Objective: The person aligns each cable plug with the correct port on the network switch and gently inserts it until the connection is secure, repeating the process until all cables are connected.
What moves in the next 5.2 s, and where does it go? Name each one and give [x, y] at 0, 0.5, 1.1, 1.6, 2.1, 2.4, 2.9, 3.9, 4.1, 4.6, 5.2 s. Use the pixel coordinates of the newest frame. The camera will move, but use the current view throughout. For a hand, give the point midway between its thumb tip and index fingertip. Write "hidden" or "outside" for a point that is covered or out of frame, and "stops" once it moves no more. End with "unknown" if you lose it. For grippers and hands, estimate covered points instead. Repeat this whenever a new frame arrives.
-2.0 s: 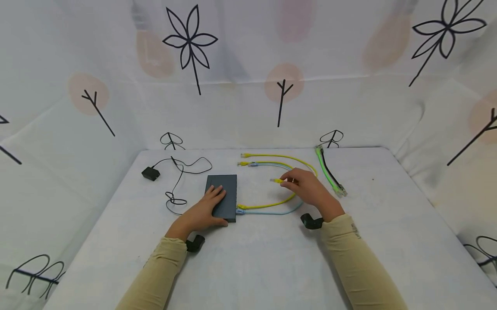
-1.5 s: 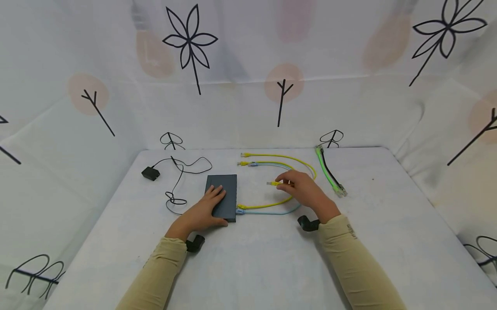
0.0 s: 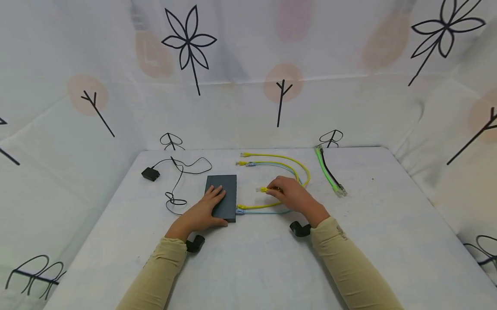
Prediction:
right hand: [274, 194] [270, 196] [267, 198] [264, 199] [262, 202] [259, 203] [255, 204] [253, 205] stops

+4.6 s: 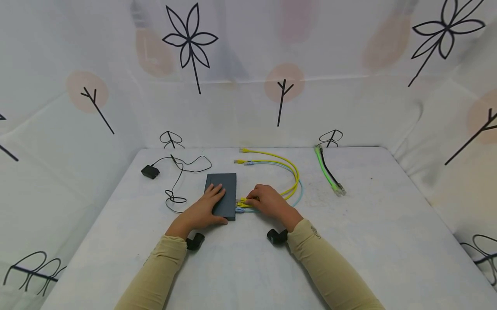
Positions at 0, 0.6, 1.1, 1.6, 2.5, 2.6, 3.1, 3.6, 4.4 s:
right hand: [252, 203] [251, 203] [251, 202] [251, 202] [249, 201] [249, 201] [250, 202] [254, 203] [268, 202]

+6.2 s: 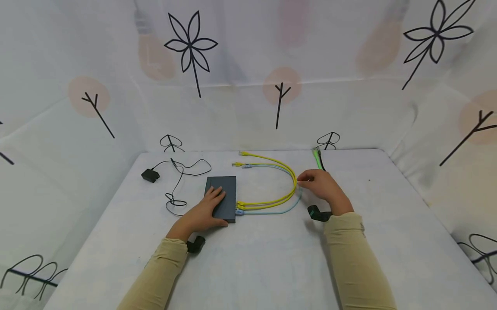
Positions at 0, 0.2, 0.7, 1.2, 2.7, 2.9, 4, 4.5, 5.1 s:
green ethernet cable: [319, 166] [319, 166] [319, 166] [319, 166] [308, 175] [307, 176] [295, 182] [294, 187] [296, 187]
right hand: [306, 182] [311, 181] [320, 182] [323, 183] [310, 198] [306, 197] [287, 191] stops

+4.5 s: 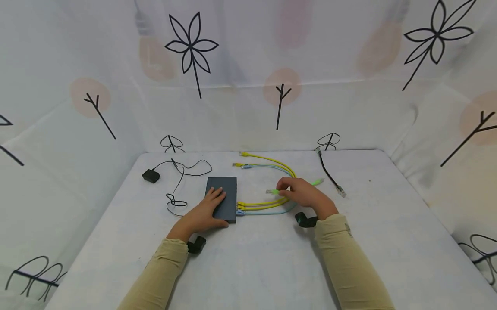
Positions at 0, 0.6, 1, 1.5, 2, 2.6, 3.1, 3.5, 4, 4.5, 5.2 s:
green ethernet cable: [295, 189] [294, 190] [295, 190] [294, 189] [289, 189] [284, 190] [282, 192] [281, 193] [277, 194] [275, 195] [272, 197]
right hand: [286, 193] [284, 194] [286, 197] [283, 196] [278, 195] [271, 196] [268, 198] [265, 199] [261, 200] [258, 201] [255, 202]

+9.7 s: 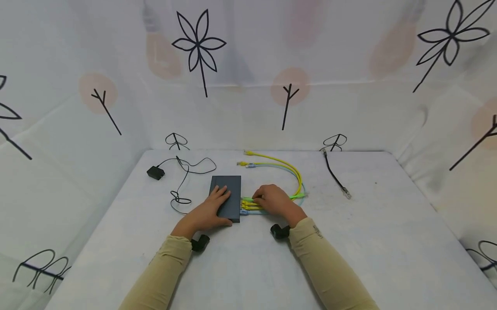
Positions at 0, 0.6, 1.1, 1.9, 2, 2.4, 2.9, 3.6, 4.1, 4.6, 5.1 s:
right hand: [260, 202] [271, 200] [283, 195] [299, 186] [302, 185] [311, 181] [322, 179] [329, 179] [332, 179] [333, 185] [329, 189]

